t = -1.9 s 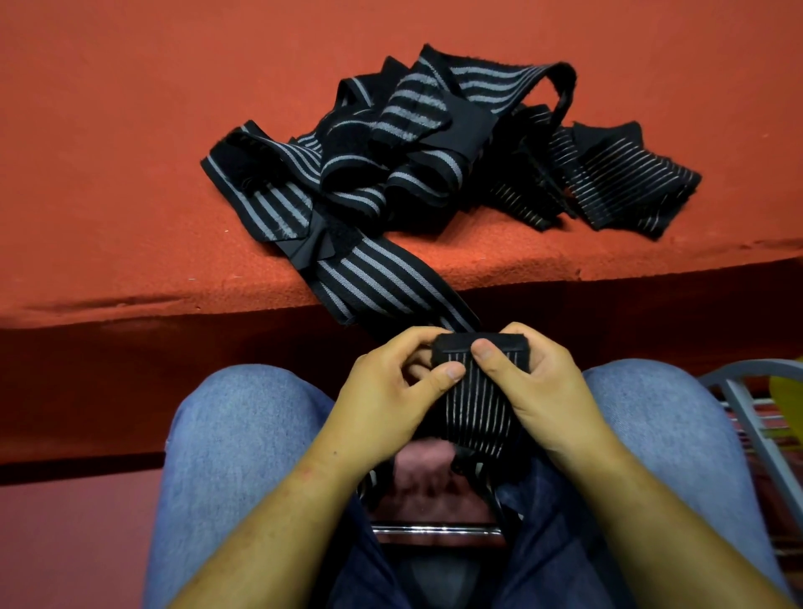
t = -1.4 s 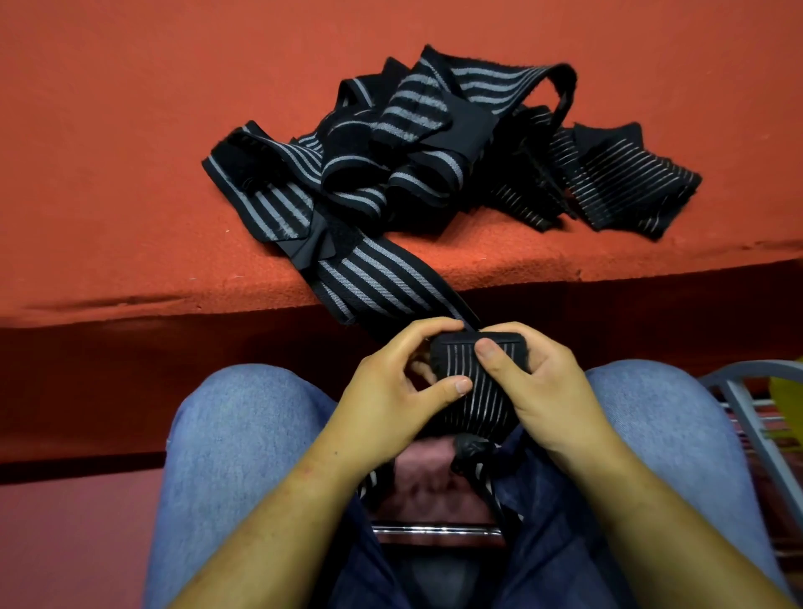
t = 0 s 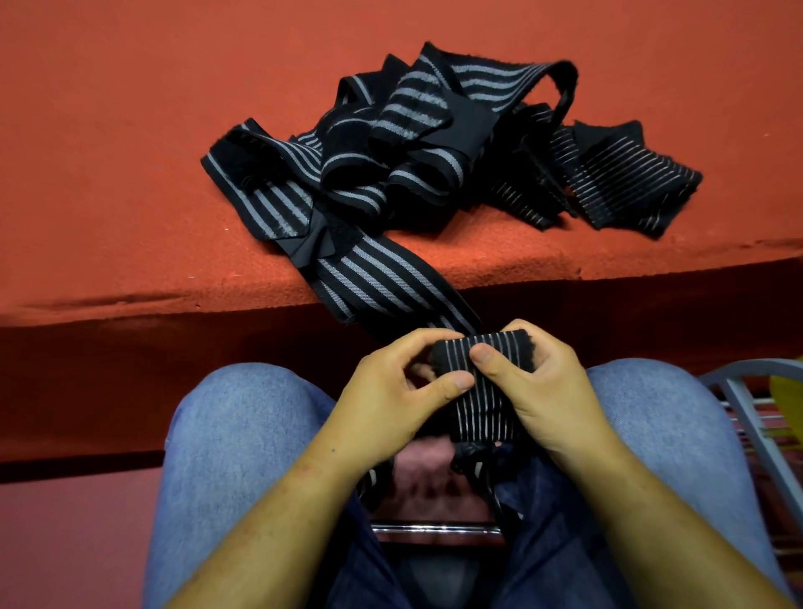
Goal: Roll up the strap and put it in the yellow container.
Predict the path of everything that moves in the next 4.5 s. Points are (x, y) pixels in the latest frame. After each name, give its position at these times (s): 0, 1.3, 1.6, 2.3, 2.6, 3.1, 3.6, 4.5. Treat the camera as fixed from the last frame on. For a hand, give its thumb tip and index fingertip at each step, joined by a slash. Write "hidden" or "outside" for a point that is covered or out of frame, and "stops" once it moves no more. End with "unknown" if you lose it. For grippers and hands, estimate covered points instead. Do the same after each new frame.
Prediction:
black strap with thin stripes: (482, 374) (481, 357) (477, 356) (475, 367) (480, 356) (480, 355) (475, 353) (473, 351)
left hand: (469, 376)/(470, 343) (465, 383)/(460, 320) (462, 367)/(458, 327) (440, 349)/(454, 344) (453, 361)/(457, 332) (466, 371)/(458, 319) (462, 358)/(461, 330) (460, 357)/(457, 343)
right hand: (474, 350)/(491, 364) (471, 350)/(484, 298) (468, 360)/(481, 312) (455, 362)/(476, 337) (470, 350)/(476, 340) (482, 342)/(481, 335) (479, 344)/(481, 299) (462, 349)/(473, 349)

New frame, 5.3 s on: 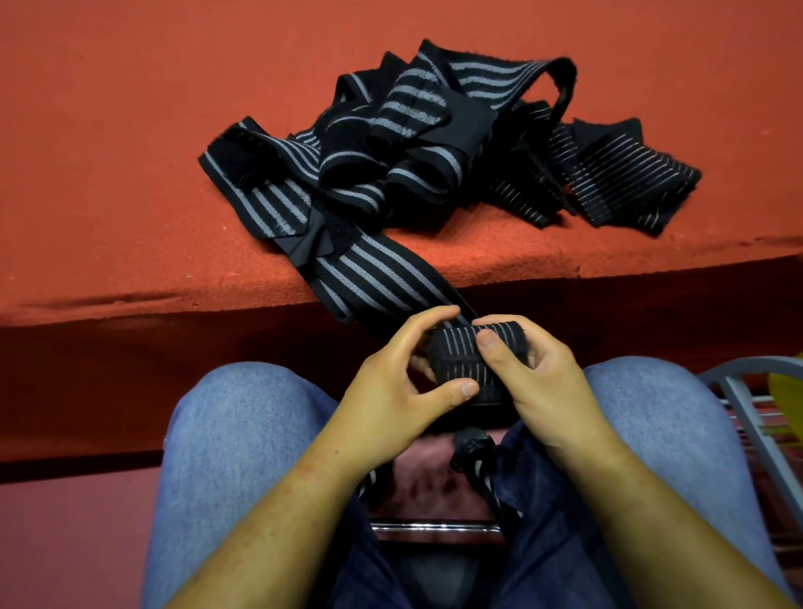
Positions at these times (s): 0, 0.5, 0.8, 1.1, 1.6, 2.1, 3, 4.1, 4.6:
black strap with thin stripes: (474, 358) (472, 357) (471, 349) (478, 354) (547, 338) outside outside outside outside
left hand: (471, 386)/(460, 312) (473, 387)/(461, 328) (475, 371)/(459, 336) (478, 391)/(461, 329) (534, 380)/(518, 303) outside outside outside outside
right hand: (481, 333)/(471, 328) (496, 320)/(468, 333) (470, 342)/(469, 313) (473, 350)/(478, 337) (559, 347)/(532, 323) outside outside outside outside

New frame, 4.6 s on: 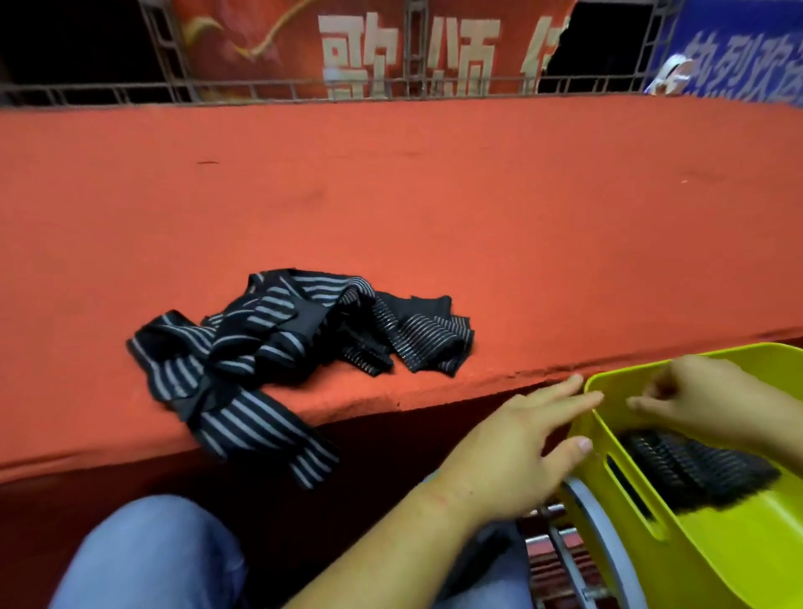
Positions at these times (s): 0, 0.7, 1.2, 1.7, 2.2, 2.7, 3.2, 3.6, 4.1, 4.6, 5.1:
black strap with thin stripes: (427, 339) (427, 339) (408, 346) (343, 411) (304, 434) (320, 480) (295, 463) (287, 462) (293, 456) (314, 399) (321, 410)
left hand: (580, 438)/(597, 388) (314, 433)/(327, 414) (284, 455)/(295, 438) (284, 447)/(311, 426) (291, 447)/(300, 441) (293, 465)/(303, 448) (272, 451)/(287, 430) (275, 454)/(292, 433) (288, 434)/(294, 404) (304, 389)/(321, 358) (303, 386)/(312, 378)
right hand: (626, 405)/(664, 423) (449, 373)/(458, 332) (425, 359)/(412, 355) (349, 426)/(360, 439) (313, 471)/(312, 459) (320, 384)/(328, 374) (380, 380)/(358, 376) (341, 395)/(338, 375) (372, 418)/(326, 393) (373, 402)/(342, 381) (365, 409)/(356, 398)

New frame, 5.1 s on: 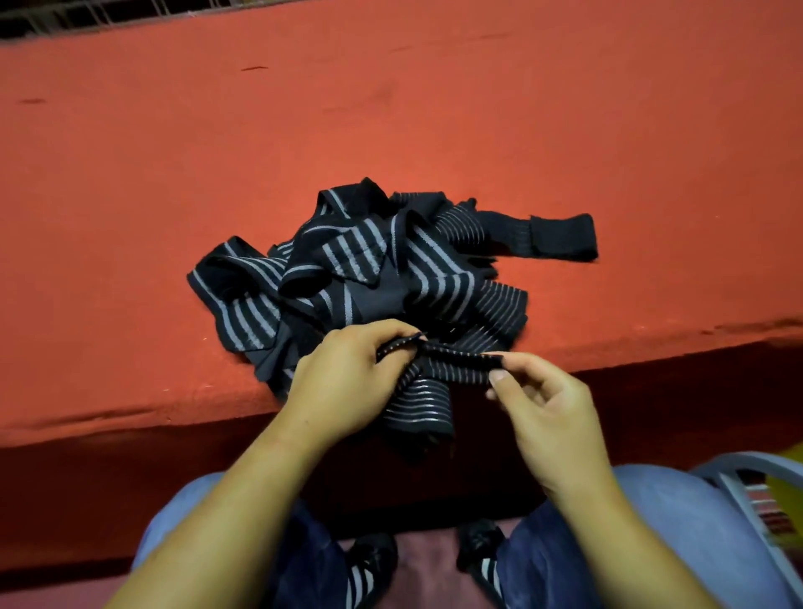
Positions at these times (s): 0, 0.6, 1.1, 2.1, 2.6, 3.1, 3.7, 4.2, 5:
black strap with thin stripes: (437, 374) (442, 375) (473, 363) (507, 369) (545, 360) (565, 366) (506, 346) (537, 353) (501, 428)
left hand: (410, 341)/(422, 330) (419, 346)/(427, 335) (399, 322)/(406, 322) (451, 344)/(460, 289) (436, 328)/(456, 292) (405, 340)/(415, 308) (433, 378)/(468, 311) (370, 425)/(387, 417) (386, 441)/(382, 453)
right hand: (494, 373)/(487, 361) (480, 376)/(473, 364) (535, 353)/(516, 390) (485, 375)/(475, 389) (524, 383)/(522, 391) (579, 407)/(538, 395) (472, 363)/(452, 353) (532, 369)/(492, 352) (507, 493)/(475, 426)

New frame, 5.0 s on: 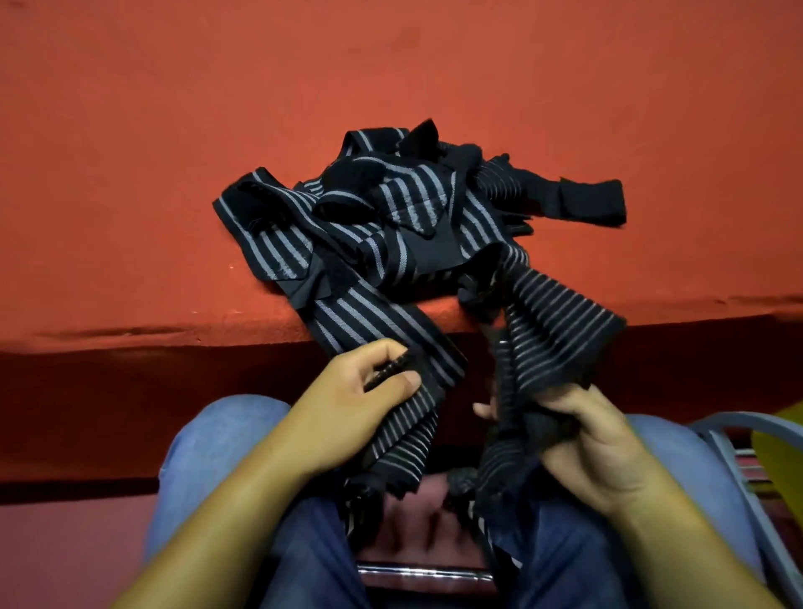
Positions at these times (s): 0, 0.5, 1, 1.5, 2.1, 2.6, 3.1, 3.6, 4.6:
black strap with thin stripes: (533, 364) (478, 406) (439, 420) (454, 410) (461, 438) (472, 416) (447, 443) (452, 423) (445, 440)
left hand: (417, 373)/(413, 383) (413, 406)/(435, 382) (408, 387)/(417, 386) (389, 368)/(401, 365) (413, 392)/(419, 390) (424, 396)/(430, 383) (407, 381)/(416, 371) (370, 354)/(376, 344) (448, 447)/(455, 436)
right hand: (547, 412)/(507, 362) (457, 419)/(470, 444) (480, 465)/(442, 409) (490, 464)/(452, 390) (515, 378)/(426, 392) (492, 383)/(473, 368) (463, 406)/(436, 383) (476, 396)/(457, 386) (486, 381)/(462, 375)

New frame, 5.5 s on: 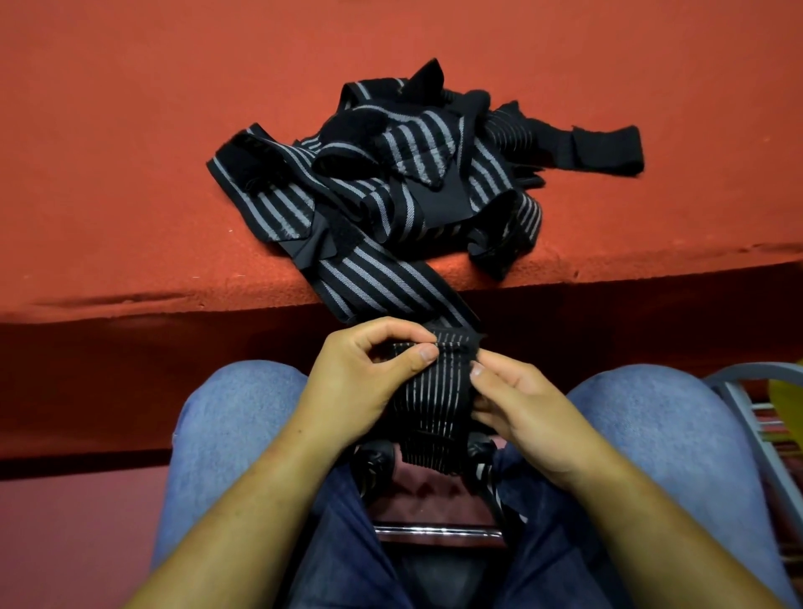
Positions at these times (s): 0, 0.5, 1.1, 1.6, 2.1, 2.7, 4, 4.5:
black strap with thin stripes: (435, 396) (436, 394) (451, 386) (453, 387) (453, 392) (458, 383) (451, 389) (465, 374)
left hand: (434, 351)/(433, 344) (438, 352)/(436, 347) (445, 352)/(445, 363) (449, 362)/(455, 354) (433, 339)/(446, 326) (441, 370)/(453, 337) (434, 356)/(438, 336) (446, 369)/(457, 343)
right hand: (464, 365)/(435, 350) (467, 367)/(432, 355) (477, 342)/(446, 351) (480, 350)/(451, 356) (476, 353)/(451, 357) (479, 351)/(455, 349) (490, 338)/(447, 360) (491, 343)/(458, 345)

